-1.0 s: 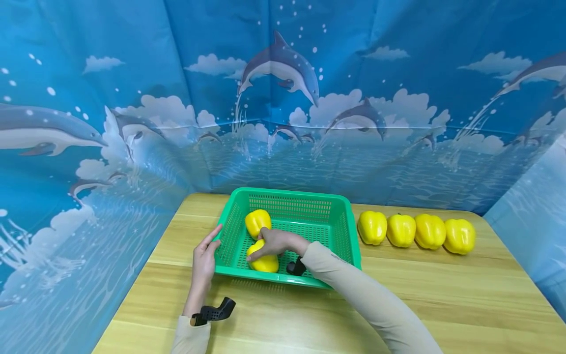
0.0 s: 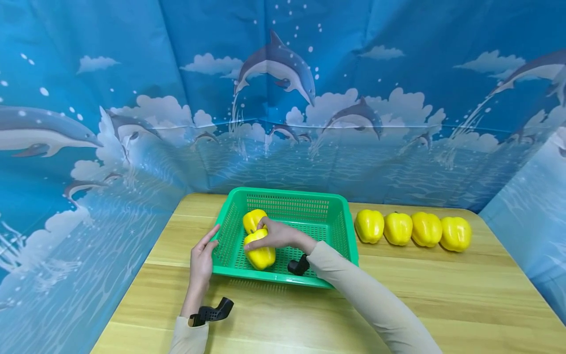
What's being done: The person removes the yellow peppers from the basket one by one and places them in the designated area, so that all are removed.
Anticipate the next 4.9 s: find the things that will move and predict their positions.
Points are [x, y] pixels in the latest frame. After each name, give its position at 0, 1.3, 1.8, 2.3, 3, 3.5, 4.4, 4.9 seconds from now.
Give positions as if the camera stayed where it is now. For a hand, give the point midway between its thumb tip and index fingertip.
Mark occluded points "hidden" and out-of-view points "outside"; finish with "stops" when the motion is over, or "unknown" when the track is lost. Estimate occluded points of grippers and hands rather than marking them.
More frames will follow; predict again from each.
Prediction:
yellow bell pepper: [259, 250] [270, 228] [284, 222] [309, 220] [345, 228] [372, 235] [383, 252] [383, 256]
right hand: [262, 239] [274, 217] [289, 209] [316, 206] [352, 214] [380, 219] [392, 237] [392, 241]

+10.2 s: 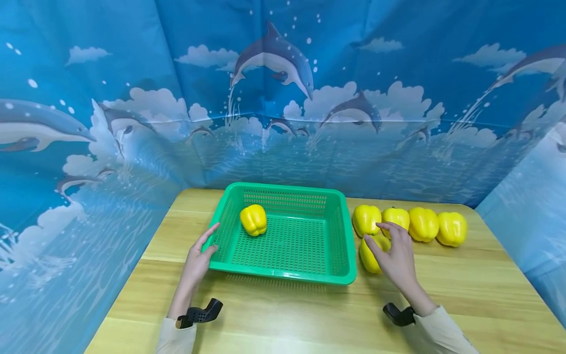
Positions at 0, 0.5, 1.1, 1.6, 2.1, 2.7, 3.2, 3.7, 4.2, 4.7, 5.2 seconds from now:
right hand: [380, 232] [383, 232] [379, 226] [364, 214] [345, 206] [332, 202] [319, 199] [303, 203] [289, 210] [271, 210] [261, 215]

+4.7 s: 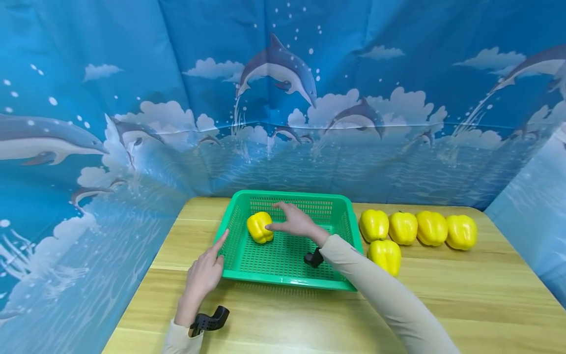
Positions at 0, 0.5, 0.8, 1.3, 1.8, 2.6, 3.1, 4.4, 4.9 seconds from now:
yellow bell pepper: [260, 227] [260, 227] [259, 227] [258, 228] [260, 230] [268, 221] [278, 214] [336, 206] [365, 215]
right hand: [278, 216] [268, 221] [266, 222] [265, 224] [268, 229] [275, 222] [284, 215] [342, 205] [371, 211]

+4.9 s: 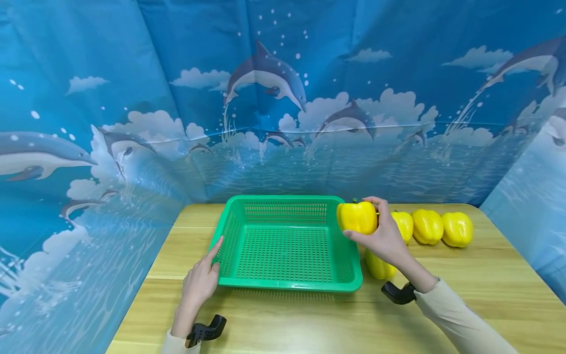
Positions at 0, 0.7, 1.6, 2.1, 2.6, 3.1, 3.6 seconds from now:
yellow bell pepper: [357, 218] [403, 227] [415, 245] [415, 251] [414, 255] [413, 256] hidden
right hand: [364, 214] [411, 223] [425, 240] [424, 246] [423, 249] [420, 250] unknown

